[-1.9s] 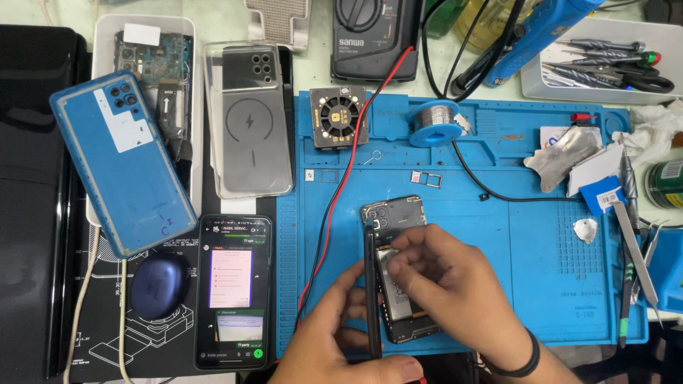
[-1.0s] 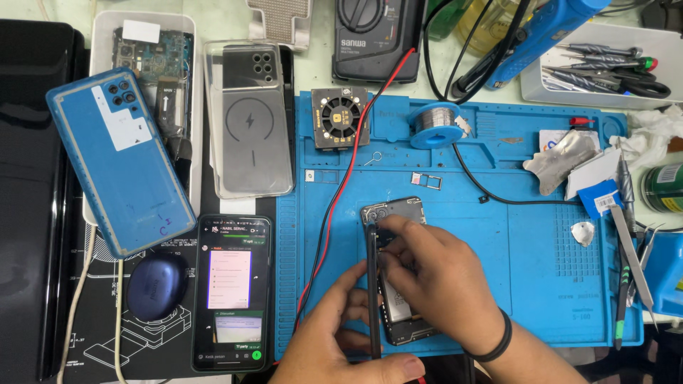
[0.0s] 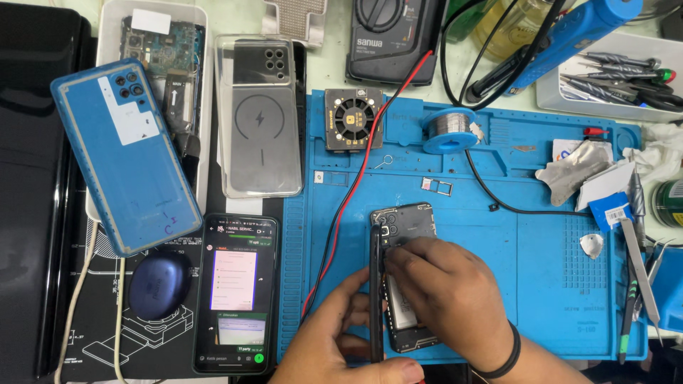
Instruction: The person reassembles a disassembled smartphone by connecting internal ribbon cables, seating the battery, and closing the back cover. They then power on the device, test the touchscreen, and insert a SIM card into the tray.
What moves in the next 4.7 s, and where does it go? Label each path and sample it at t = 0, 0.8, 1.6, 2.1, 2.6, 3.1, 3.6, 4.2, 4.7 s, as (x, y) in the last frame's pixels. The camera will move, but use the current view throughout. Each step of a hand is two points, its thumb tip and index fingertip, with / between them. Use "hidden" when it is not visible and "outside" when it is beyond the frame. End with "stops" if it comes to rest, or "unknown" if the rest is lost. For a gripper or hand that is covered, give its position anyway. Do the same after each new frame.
dark phone back cover: (377, 293) (376, 293) (376, 292) (370, 291) (368, 290) (367, 289) (364, 289) (374, 289) (377, 290)
left hand: (407, 369)/(372, 271) (405, 364)/(373, 273) (405, 366)/(374, 270) (398, 361)/(368, 275) (393, 365)/(366, 278) (398, 364)/(366, 273) (405, 353)/(347, 260) (413, 360)/(348, 258) (415, 364)/(366, 271)
right hand: (396, 272)/(391, 255) (410, 284)/(390, 255) (406, 280)/(392, 254) (397, 274)/(393, 260) (395, 274)/(389, 258) (401, 274)/(392, 255) (433, 313)/(449, 265) (425, 291)/(443, 254) (397, 315)/(391, 287)

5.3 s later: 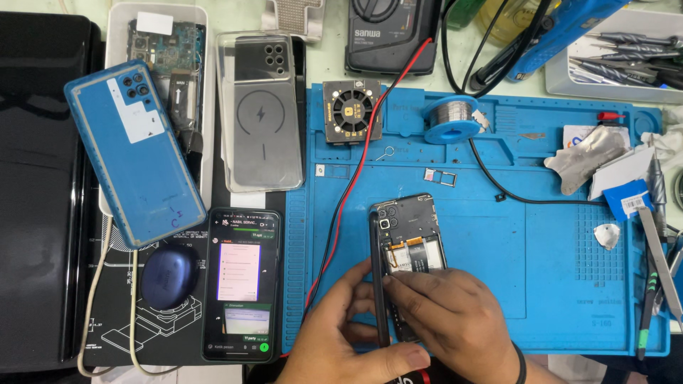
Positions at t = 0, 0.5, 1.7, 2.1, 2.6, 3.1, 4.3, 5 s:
black smartphone body with screen: (413, 270) (410, 269) (417, 275) (424, 280) (415, 285) (405, 293) (396, 276) (394, 279)
dark phone back cover: (380, 284) (382, 285) (379, 281) (379, 282) (379, 286) (378, 292) (374, 280) (365, 280)
left hand: (414, 355)/(371, 265) (413, 361)/(375, 268) (415, 348)/(360, 258) (416, 346)/(360, 259) (422, 352)/(372, 260) (421, 365)/(372, 255) (404, 353)/(365, 240) (397, 346)/(367, 240)
right hand: (401, 311)/(388, 282) (401, 307)/(391, 280) (443, 295)/(439, 270) (446, 299)/(453, 277) (437, 311)/(447, 289) (434, 313)/(429, 279) (415, 310)/(409, 253) (424, 299)/(408, 247)

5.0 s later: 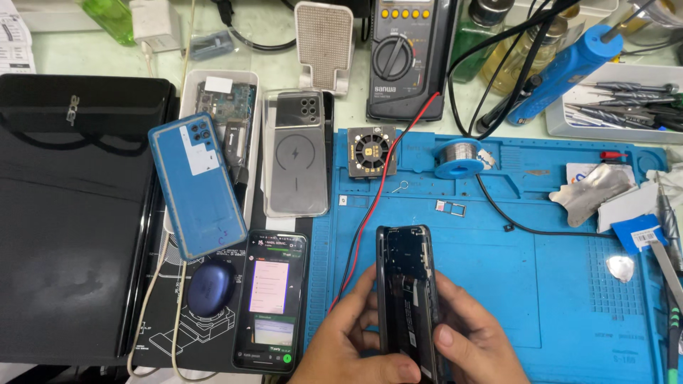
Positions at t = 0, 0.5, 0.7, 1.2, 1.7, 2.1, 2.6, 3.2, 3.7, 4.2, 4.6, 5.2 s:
black smartphone body with screen: (411, 307) (423, 305) (422, 308) (431, 304) (423, 310) (410, 311) (419, 309) (402, 303) (392, 296) (404, 300) (412, 302) (403, 304)
left hand: (411, 368)/(385, 267) (414, 364)/(382, 266) (421, 371)/(384, 265) (411, 364)/(376, 267) (420, 372)/(382, 268) (425, 379)/(388, 267) (413, 370)/(386, 268) (380, 300)/(389, 267) (370, 298)/(380, 265) (387, 332)/(375, 264) (390, 342)/(377, 266) (406, 364)/(385, 273)
right hand: (440, 327)/(425, 277) (463, 311)/(428, 273) (456, 320)/(431, 278) (472, 303)/(430, 278) (453, 315)/(432, 276) (430, 339)/(423, 279) (452, 321)/(432, 277) (436, 286)/(412, 282) (413, 320)/(408, 273) (431, 329)/(415, 276) (449, 328)/(421, 277) (411, 347)/(411, 276)

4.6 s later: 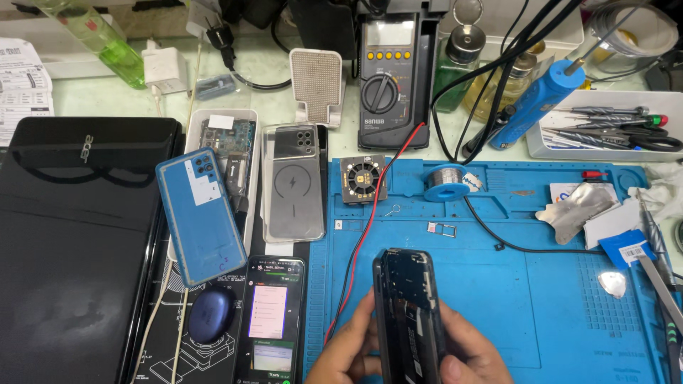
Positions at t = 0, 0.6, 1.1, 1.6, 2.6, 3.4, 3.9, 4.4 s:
black smartphone body with screen: (412, 325) (403, 327) (402, 321) (399, 305) (421, 321) (403, 330) (410, 341) (409, 330)
dark phone back cover: (382, 325) (394, 324) (396, 321) (390, 303) (421, 306) (406, 319) (424, 337) (412, 316)
left hand: (389, 367)/(376, 289) outside/(384, 296) outside/(389, 288) (389, 362)/(391, 284) (384, 325)/(403, 294) (404, 334)/(402, 308) (440, 357)/(439, 335) (387, 327)/(402, 304)
right hand: (450, 351)/(421, 299) (411, 371)/(410, 298) (411, 382)/(411, 298) (409, 343)/(416, 295) (446, 329)/(456, 294) (451, 359)/(448, 317) (446, 361)/(455, 333) (456, 353)/(460, 321)

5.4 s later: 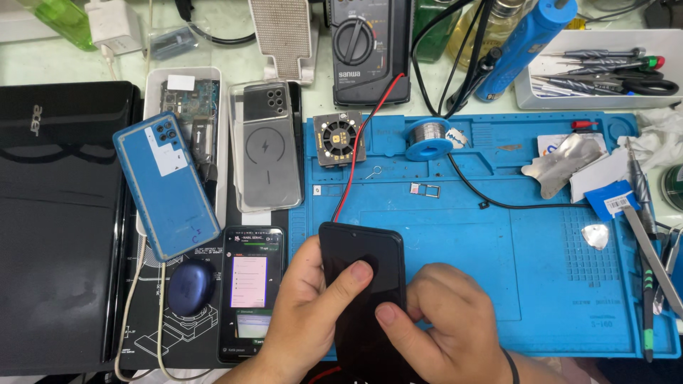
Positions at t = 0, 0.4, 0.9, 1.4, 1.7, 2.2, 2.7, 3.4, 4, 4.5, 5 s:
black smartphone body with screen: (367, 304) (348, 307) (323, 309) (346, 298) (350, 302) (358, 304) (360, 303) (338, 284) (349, 294) (353, 290) (355, 290)
dark phone back cover: (364, 298) (353, 306) (334, 303) hidden hidden hidden hidden hidden hidden hidden hidden
left hand: (360, 267)/(362, 245) (329, 253)/(369, 237) (310, 248)/(368, 235) (321, 248)/(330, 245) (355, 273)/(336, 239) (367, 280)/(349, 240) (372, 272)/(351, 240) (343, 255)/(313, 232) (355, 265)/(320, 233) (359, 261)/(321, 228) (363, 262)/(324, 229)
right hand: (385, 312)/(415, 320) (347, 362)/(353, 323) (332, 362)/(318, 337) (362, 335)/(391, 331) (367, 326)/(406, 332) (373, 329)/(411, 337) (375, 315)/(409, 325) (375, 318)/(391, 285) (388, 324)/(398, 281) (392, 319)/(399, 276) (392, 317)/(399, 277)

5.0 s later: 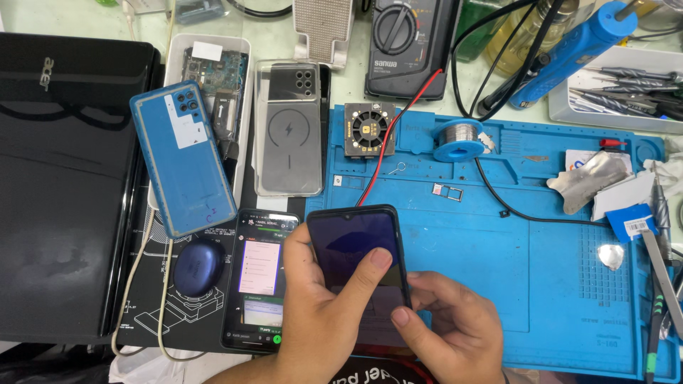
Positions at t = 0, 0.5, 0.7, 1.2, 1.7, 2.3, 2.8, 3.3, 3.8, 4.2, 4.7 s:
black smartphone body with screen: (365, 286) (362, 285) (362, 284) (363, 287) (363, 287) (358, 284) (351, 284) (352, 284) (349, 277) (412, 305) (445, 337)
dark phone back cover: hidden hidden hidden hidden hidden hidden hidden hidden hidden (417, 298) (448, 333)
left hand: (380, 259)/(340, 221) (376, 257)/(339, 221) (377, 257)/(338, 221) (377, 259)/(338, 222) (378, 260)/(339, 223) (367, 254)/(334, 220) (358, 253)/(335, 223) (363, 250)/(338, 226) (354, 240)/(335, 225) (356, 255)/(300, 198) (429, 350)/(432, 310)
right hand: (397, 316)/(409, 277) (396, 313)/(409, 280) (395, 314)/(409, 282) (395, 316)/(408, 276) (395, 316)/(408, 279) (393, 324)/(411, 278) (377, 334)/(421, 344) (380, 334)/(423, 344) (380, 334)/(418, 346) (451, 359)/(472, 339) (462, 378)/(508, 354)

